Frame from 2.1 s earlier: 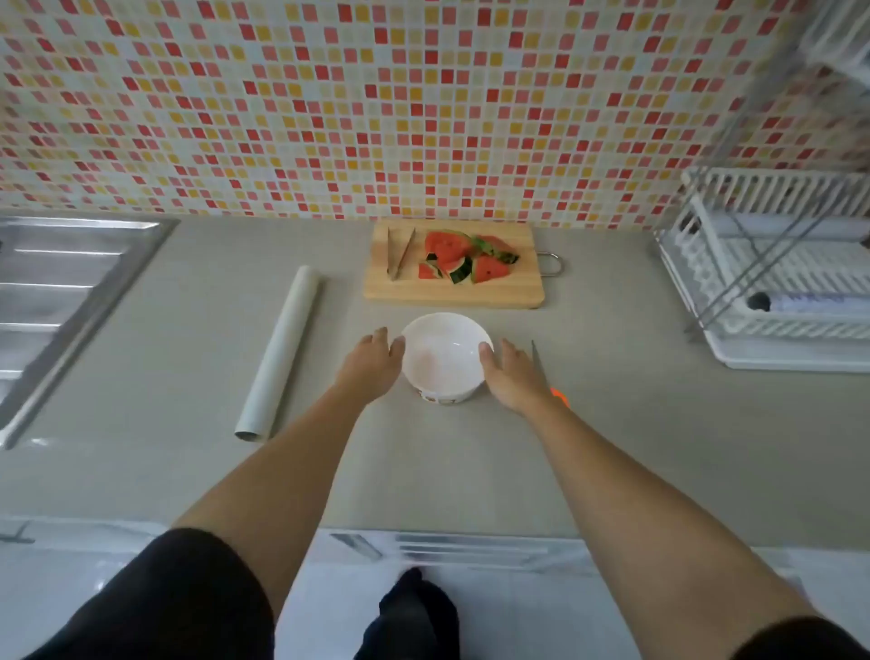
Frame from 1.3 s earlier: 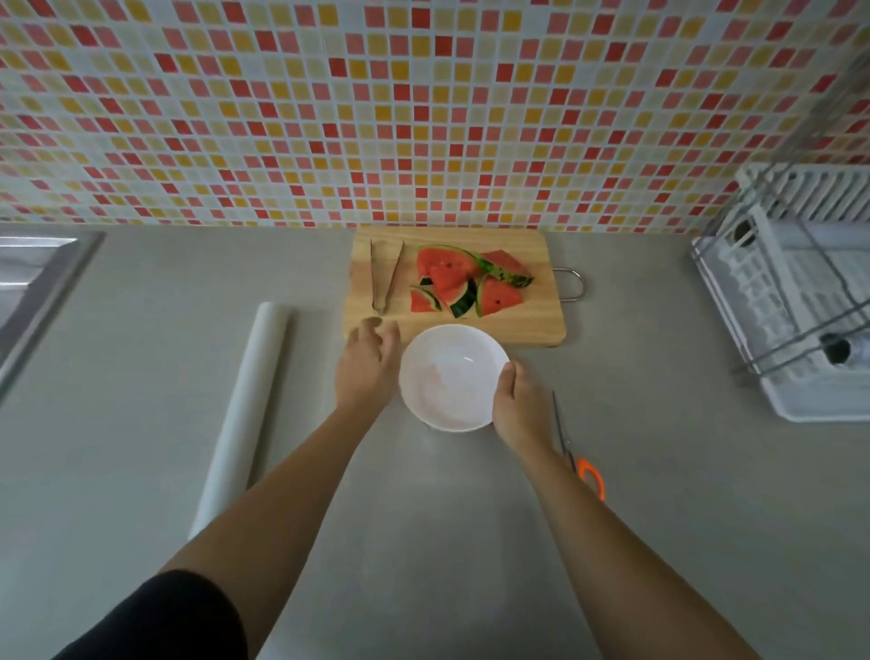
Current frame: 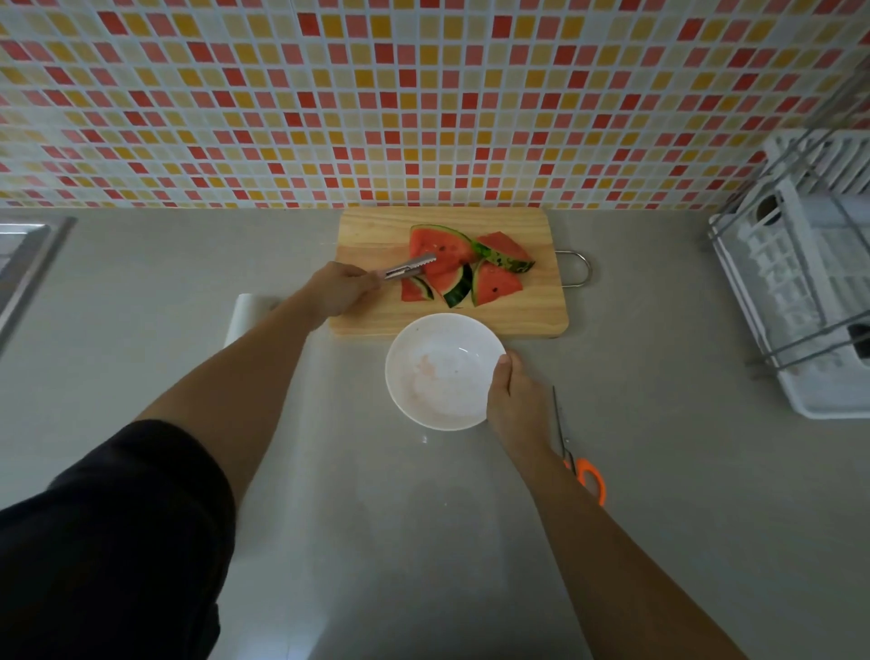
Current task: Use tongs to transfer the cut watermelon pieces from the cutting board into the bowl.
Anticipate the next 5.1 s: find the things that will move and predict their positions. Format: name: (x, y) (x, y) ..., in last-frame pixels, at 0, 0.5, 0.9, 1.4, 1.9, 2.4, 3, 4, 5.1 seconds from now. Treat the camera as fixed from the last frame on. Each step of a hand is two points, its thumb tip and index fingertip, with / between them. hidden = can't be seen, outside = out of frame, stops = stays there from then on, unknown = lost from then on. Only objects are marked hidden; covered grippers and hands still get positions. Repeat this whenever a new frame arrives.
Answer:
metal tongs: (405, 268) (413, 250) (419, 257) (403, 260) (397, 367) (405, 296) (470, 250) (376, 320) (362, 290)
large watermelon slice: (443, 246) (446, 236) (450, 236) (442, 240) (444, 385) (441, 374) stops
watermelon wedge with mottled rind: (504, 252) (504, 252) (504, 252) (504, 252) (504, 252) (504, 252) (507, 251) (433, 388) (433, 388)
left hand: (386, 270)/(376, 291) (389, 257)/(384, 271) (396, 265)/(388, 267) (371, 273)/(372, 283) (365, 353)/(365, 361) (390, 271)/(364, 285) (457, 256)/(443, 271) (350, 295)/(322, 305) (354, 298)/(351, 302)
right hand: (505, 357)/(492, 354) (505, 358)/(491, 356) (504, 357)/(489, 357) (505, 357)/(490, 355) (509, 357)/(489, 364) (511, 357)/(490, 366) (508, 357)/(492, 376) (511, 356)/(491, 361) (509, 356)/(490, 368)

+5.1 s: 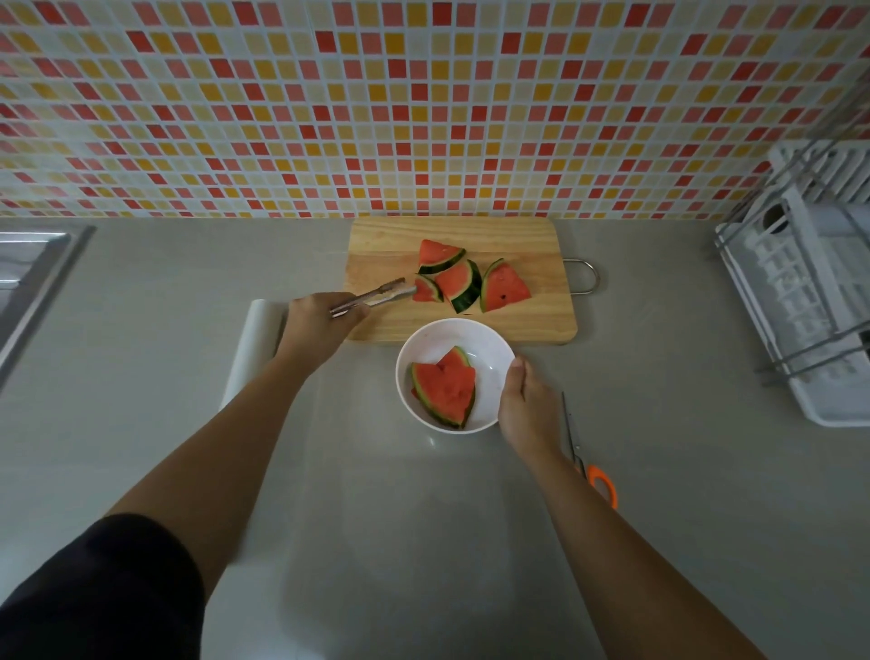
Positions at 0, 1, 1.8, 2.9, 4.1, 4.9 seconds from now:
metal tongs: (372, 297) (413, 279) (406, 328) hidden (467, 276) (402, 357)
small watermelon piece: (427, 290) (427, 295) (437, 353) (449, 354) (449, 354) hidden
triangular seeded watermelon slice: (503, 286) (503, 286) (503, 286) (503, 286) (515, 277) (450, 376)
left hand: (365, 304)/(362, 308) (404, 271)/(394, 260) (398, 326)/(395, 322) (480, 288)/(469, 302) (450, 282)/(446, 287) (368, 352)/(362, 359)

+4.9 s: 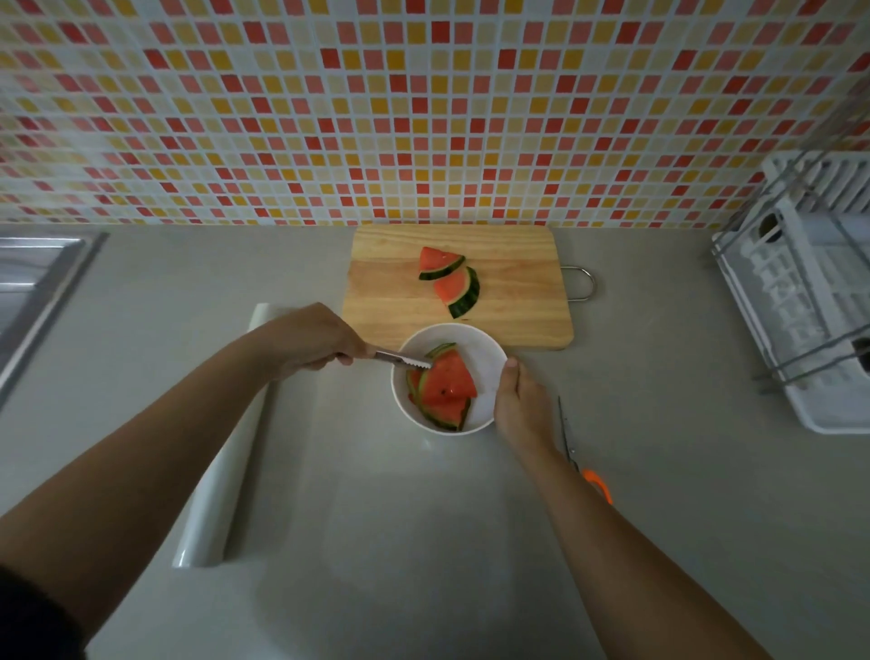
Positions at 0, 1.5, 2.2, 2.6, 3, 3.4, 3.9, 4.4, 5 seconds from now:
metal tongs: (400, 359) hidden (420, 258) (418, 281) (434, 287) (419, 350) (424, 317) (405, 280) (408, 270)
watermelon wedge with dark rind: (458, 290) (460, 287) (465, 273) (459, 280) (461, 281) (449, 365) (476, 363) stops
small triangular watermelon wedge: (439, 263) (439, 263) (439, 263) (439, 263) (439, 263) (439, 263) (439, 263) (439, 263) (434, 242)
left hand: (367, 354)/(361, 361) (464, 241)/(462, 241) (410, 262)/(401, 270) (399, 287)/(392, 289) (411, 299)/(405, 306) (386, 340)/(389, 345) (415, 304)/(391, 313) (394, 295)/(382, 280) (390, 292)/(388, 296)

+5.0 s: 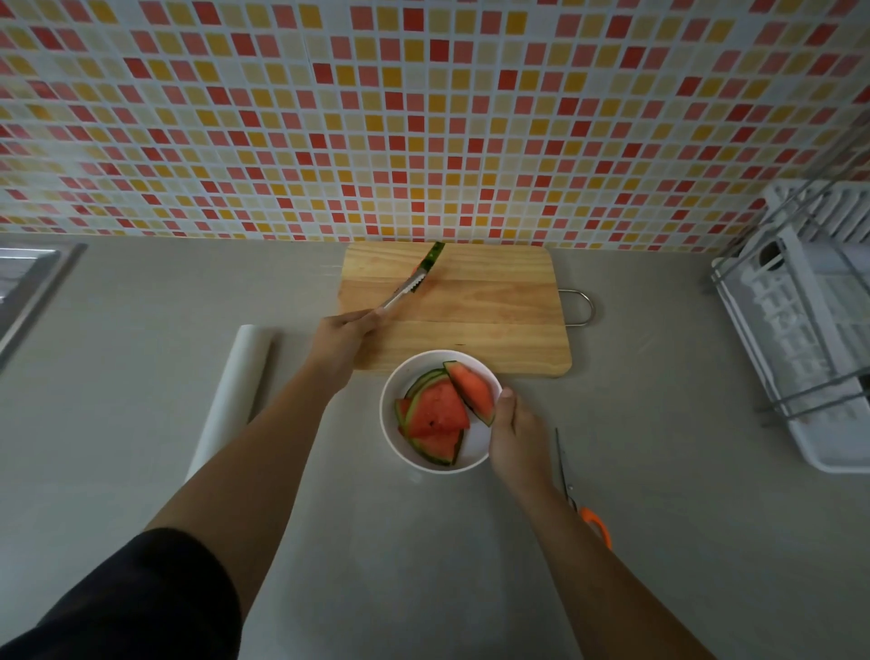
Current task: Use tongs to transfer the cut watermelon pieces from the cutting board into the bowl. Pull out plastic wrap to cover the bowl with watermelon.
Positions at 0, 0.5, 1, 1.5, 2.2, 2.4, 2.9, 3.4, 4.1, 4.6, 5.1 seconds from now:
white bowl: (440, 411) (440, 411) (440, 411) (440, 411) (445, 432) (443, 473) (439, 483) stops
metal tongs: (401, 293) (369, 441) (348, 403) (383, 281) (356, 306) stops
roll of plastic wrap: (230, 406) (230, 406) (230, 406) (230, 406) (230, 406) (230, 406) (230, 406) (215, 474) (382, 425) (394, 424) (373, 416)
small triangular watermelon wedge: (428, 264) (438, 418) (455, 489) stops
left hand: (381, 314)/(379, 318) (355, 444)/(356, 415) (339, 407)/(332, 377) (384, 299)/(368, 308) (386, 387)/(392, 427) (384, 423)/(390, 466) (178, 403)/(190, 410) (248, 407)/(232, 407) (391, 350)/(402, 316) (397, 353)/(413, 316) (375, 345)/(405, 311)
right hand: (509, 392)/(490, 417) (510, 389)/(489, 416) (509, 388)/(490, 416) (507, 390)/(490, 418) (509, 405)/(494, 431) (508, 436)/(494, 465) (505, 437)/(489, 465) (509, 436)/(495, 437) (428, 220)/(432, 221) (449, 205)/(441, 217) (457, 174)/(435, 194)

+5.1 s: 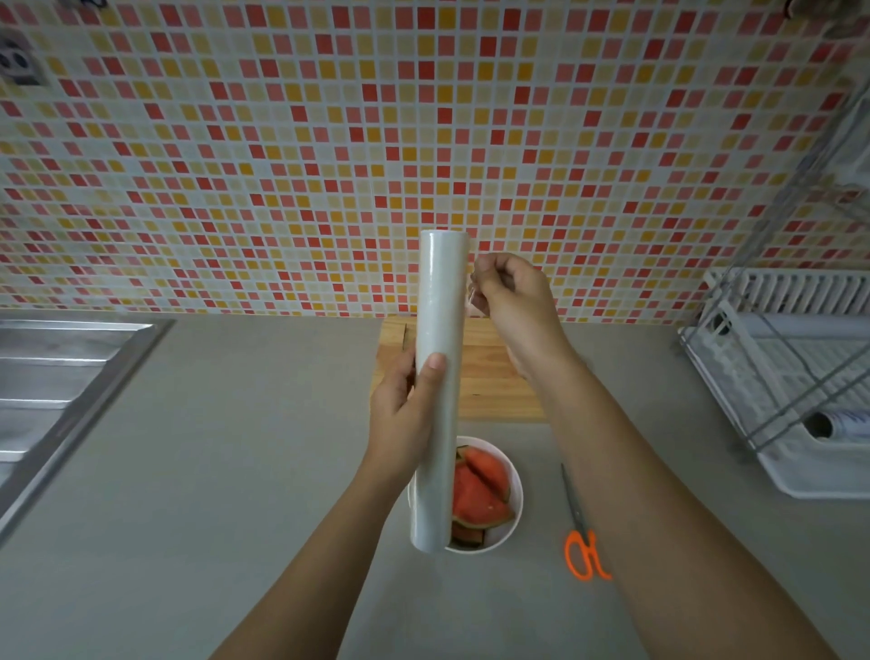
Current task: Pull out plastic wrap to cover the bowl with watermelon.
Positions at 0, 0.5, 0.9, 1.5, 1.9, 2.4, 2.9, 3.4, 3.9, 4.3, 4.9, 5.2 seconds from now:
roll of plastic wrap: (436, 391) (422, 363) (420, 342) (426, 339) (422, 327) (424, 315) (434, 307) (435, 302) (440, 293) (439, 293) (460, 360) (457, 402)
left hand: (433, 355)/(447, 341) (415, 333)/(433, 325) (414, 317)/(434, 314) (424, 309)/(425, 301) (429, 307)/(422, 309) (434, 302)/(421, 301) (446, 280)/(430, 286) (447, 268)/(429, 275) (451, 262)/(433, 270) (449, 259)/(435, 272) (458, 303)/(466, 338) (467, 343)/(462, 362)
right hand: (480, 258)/(467, 269) (472, 291)/(471, 290) (462, 327)/(459, 330) (463, 334)/(461, 338) (449, 356)/(457, 346) (462, 358)/(463, 356) (454, 392)/(461, 393) (467, 419)/(475, 422) (461, 425)/(467, 424) (468, 431)/(475, 436) (507, 337)/(477, 364) (493, 361)/(484, 388)

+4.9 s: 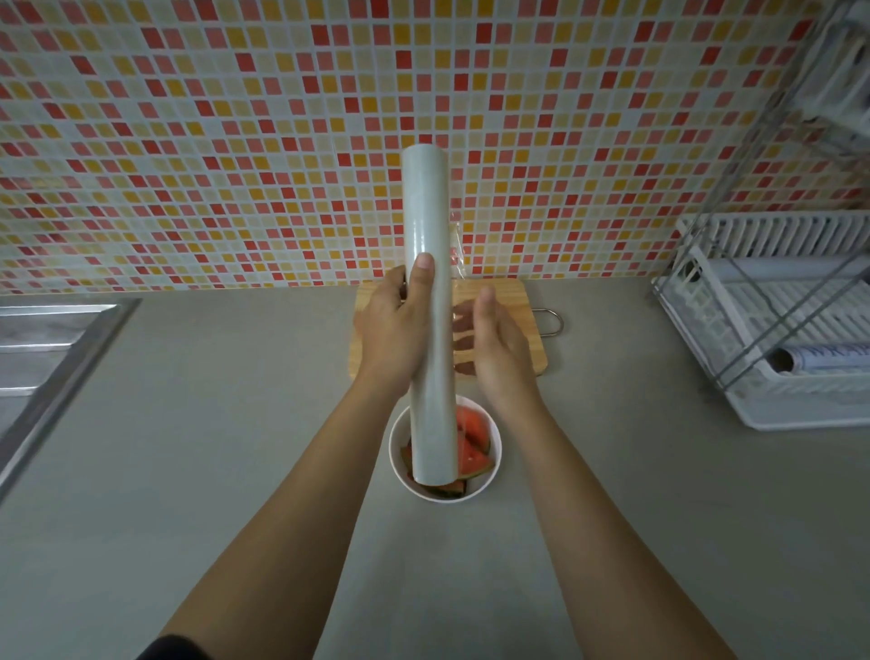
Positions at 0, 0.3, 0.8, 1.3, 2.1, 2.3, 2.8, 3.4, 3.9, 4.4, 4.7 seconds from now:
roll of plastic wrap: (431, 316) (431, 359) (438, 405) (447, 428) (433, 442) (434, 441) (436, 444) (440, 447) (441, 455) (435, 454) (428, 450)
left hand: (423, 254)/(434, 291) (435, 296)/(432, 317) (416, 338)/(440, 362) (464, 370)/(450, 376) (453, 397)/(428, 403) (454, 404)/(425, 409) (459, 404)/(424, 412) (460, 405)/(424, 412) (460, 411)/(424, 416) (451, 413)/(417, 418) (442, 407)/(424, 427)
right hand: (473, 285)/(447, 316) (463, 314)/(455, 341) (499, 359)/(498, 387) (517, 383)/(516, 410) (510, 398)/(508, 422) (507, 401)/(505, 424) (492, 412)/(484, 421) (454, 333)/(446, 345) (462, 336)/(456, 347) (473, 345)/(464, 353) (479, 361)/(472, 360)

